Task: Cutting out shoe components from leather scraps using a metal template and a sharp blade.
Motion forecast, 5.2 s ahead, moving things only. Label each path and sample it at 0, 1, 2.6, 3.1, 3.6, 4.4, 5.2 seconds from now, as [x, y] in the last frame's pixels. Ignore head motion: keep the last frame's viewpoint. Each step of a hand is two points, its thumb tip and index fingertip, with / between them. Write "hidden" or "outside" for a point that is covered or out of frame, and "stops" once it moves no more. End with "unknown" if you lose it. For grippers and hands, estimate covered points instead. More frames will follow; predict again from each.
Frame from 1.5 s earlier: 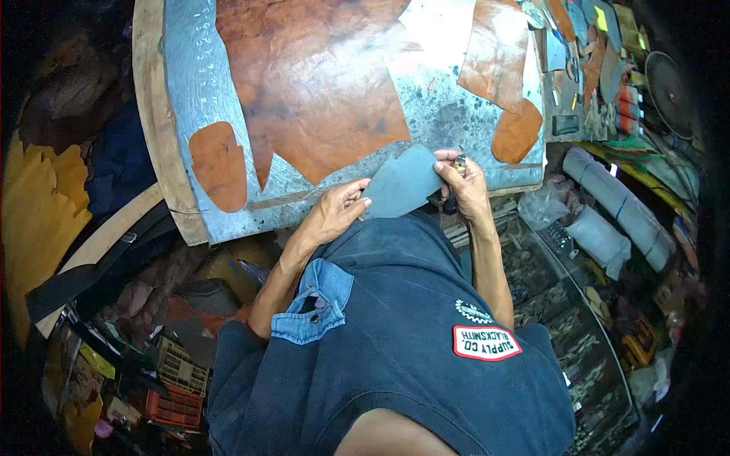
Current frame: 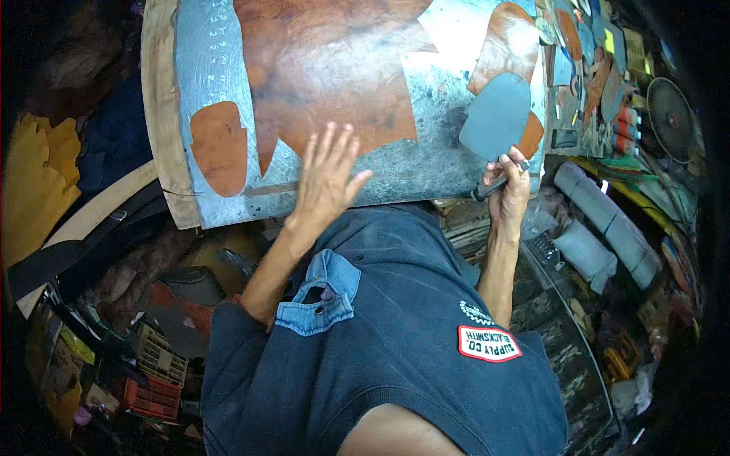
grey metal template: [496, 115] [461, 129] [330, 118] [357, 110] [335, 111] [329, 117] [329, 117]
metal-handled cutting knife: [497, 182] [477, 193] [385, 164] [412, 161] [391, 161] [391, 150] [379, 147]
left hand: [369, 172]/[353, 136] [355, 96]/[343, 62] [320, 164]/[313, 140] [315, 160]/[314, 138] [316, 161]/[302, 130] [314, 155]/[305, 123] [309, 155]/[304, 132]
right hand: [505, 156]/[504, 146] [474, 169]/[477, 163] [365, 148]/[368, 142] [396, 138]/[397, 133] [378, 141]/[377, 138] [371, 145]/[381, 121] [364, 150]/[368, 114]

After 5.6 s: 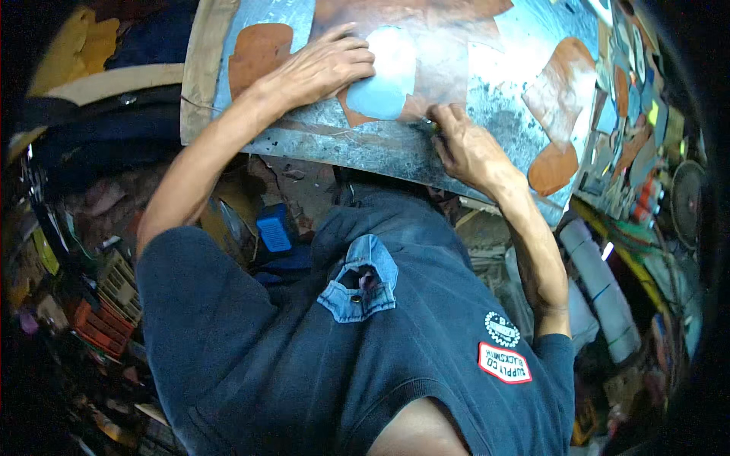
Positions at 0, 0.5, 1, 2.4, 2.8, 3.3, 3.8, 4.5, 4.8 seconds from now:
metal-handled cutting knife: [433, 125] [367, 86] [359, 82] [360, 104] [358, 111] [361, 124] [373, 128] [382, 124] [392, 125]
left hand: [354, 79]/[364, 70] [363, 66]/[380, 52] [363, 66]/[381, 51] [371, 70]/[392, 50] [375, 69]/[398, 50] [373, 72]/[395, 51] [367, 73]/[390, 53] [368, 88]/[387, 63] [374, 91]/[388, 67]
right hand: [432, 133]/[432, 109] [382, 100]/[371, 79] [378, 96]/[364, 77] [355, 108]/[368, 94] [353, 114]/[366, 104] [358, 128]/[368, 117] [371, 135]/[374, 117] [394, 132]/[389, 119] [408, 131]/[397, 115]

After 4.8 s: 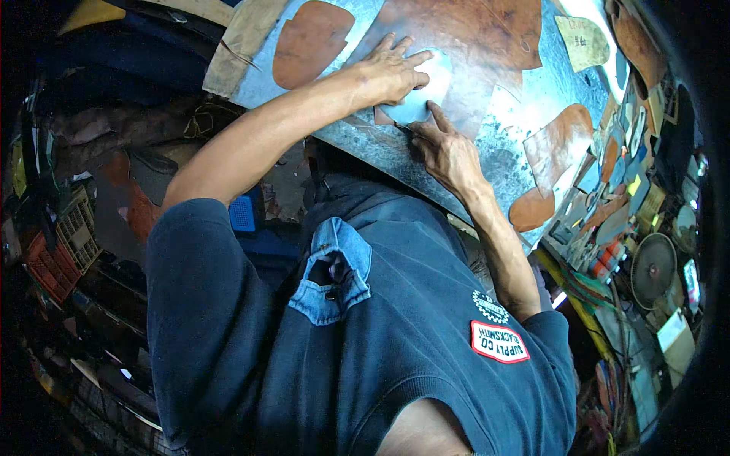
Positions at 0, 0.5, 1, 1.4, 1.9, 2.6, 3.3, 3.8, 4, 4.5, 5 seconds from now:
metal-handled cutting knife: [408, 133] [423, 135] [429, 128] [433, 117] [438, 106] [443, 117] [440, 79] [395, 75] [395, 76] [403, 70] [426, 53]
left hand: [399, 99]/[418, 83] [405, 115]/[416, 81] unknown
right hand: [421, 143]/[415, 127] [437, 144]/[426, 130] [451, 134]/[431, 124] [447, 123]/[433, 116] [456, 102]/[439, 97] [458, 130]/[450, 115] [450, 88]/[443, 76] [413, 73]/[397, 65] [416, 72]/[396, 67] [424, 66]/[405, 61] [440, 52]/[423, 46]

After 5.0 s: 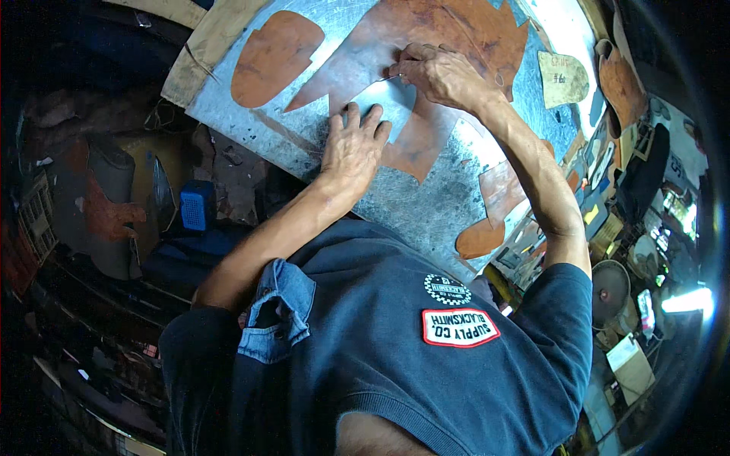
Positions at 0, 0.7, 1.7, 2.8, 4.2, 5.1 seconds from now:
metal-handled cutting knife: [394, 78] [409, 76] [422, 87] [391, 177] [405, 197] [383, 187]
left hand: [369, 145]/[383, 121] [365, 145]/[384, 122] [363, 143]/[385, 120] [367, 140]/[387, 119] [327, 121]/[309, 95] [334, 113]/[328, 91]
right hand: [408, 79]/[393, 70] [424, 77]/[412, 70] [431, 97]/[427, 85] [395, 156]/[395, 154] [422, 173]/[409, 164] [401, 166]/[389, 163]

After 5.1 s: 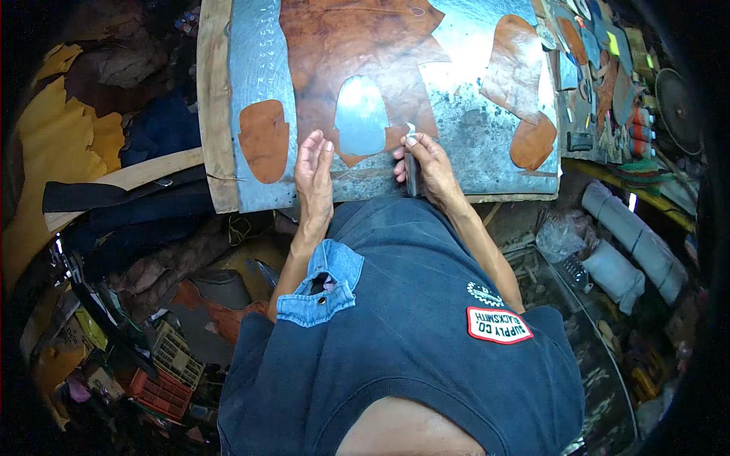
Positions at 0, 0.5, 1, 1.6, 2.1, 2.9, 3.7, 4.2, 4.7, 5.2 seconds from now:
grey metal template: [362, 115] [362, 115] [360, 108] [350, 95] [337, 86] [313, 79] [313, 79] [313, 79] [294, 97] [315, 116]
metal-handled cutting knife: [411, 163] [398, 167] [403, 168] [401, 156] [400, 154] [401, 139] [522, 189] [414, 120] hidden hidden
brown leather shoe tongue piece: hidden hidden hidden [379, 129] [361, 108] [342, 84] [269, 139] [269, 139] [269, 139] [279, 144]
left hand: [327, 143]/[317, 132] [326, 142]/[332, 134] [352, 150]/[347, 112] [381, 148]/[378, 122] [360, 118]/[362, 112] [292, 86]/[298, 83] [251, 125]/[232, 106] [264, 127]/[237, 103] [276, 142]/[253, 104] [264, 119]/[259, 103]
right hand: [409, 138]/[401, 142] [414, 136]/[405, 137] [425, 140]/[418, 140] [427, 130]/[418, 126] [381, 137]/[387, 130] [386, 125]/[403, 107] [533, 167]/[538, 165] [408, 120]/[421, 101] [331, 100]/[318, 48] [348, 115]/[346, 72]

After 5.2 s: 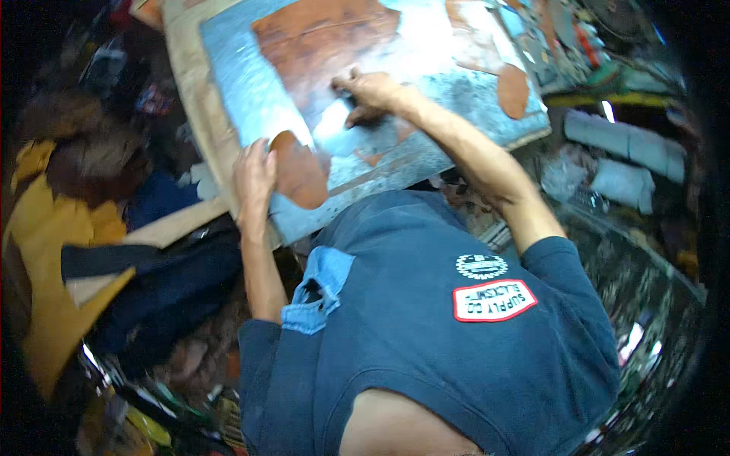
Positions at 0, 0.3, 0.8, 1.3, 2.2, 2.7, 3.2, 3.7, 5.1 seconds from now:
grey metal template: [336, 123] [364, 123] [367, 110] [364, 112] [353, 111] [357, 119] [360, 128] [376, 104] [507, 118]
metal-handled cutting knife: hidden hidden hidden hidden hidden hidden [400, 112] [387, 77] [504, 155]
brown leather shoe tongue piece: [299, 169] [295, 174] [356, 158] [347, 162] [352, 159] [352, 159] [350, 158] [303, 111] [397, 91]
left hand: [273, 153]/[263, 139] [265, 157]/[266, 153] [324, 139]/[330, 136] [315, 143]/[322, 138] [320, 142]/[326, 138] [323, 141]/[330, 139] [321, 142]/[325, 131] [271, 95]/[269, 90] [367, 69]/[369, 60]
right hand: [351, 124]/[335, 87] [361, 136]/[369, 104] [372, 105]/[378, 100] [365, 97]/[373, 96] [357, 98]/[360, 97] [354, 87]/[357, 81] [355, 103]/[358, 105] [376, 86]/[378, 85] [515, 127]/[517, 120]

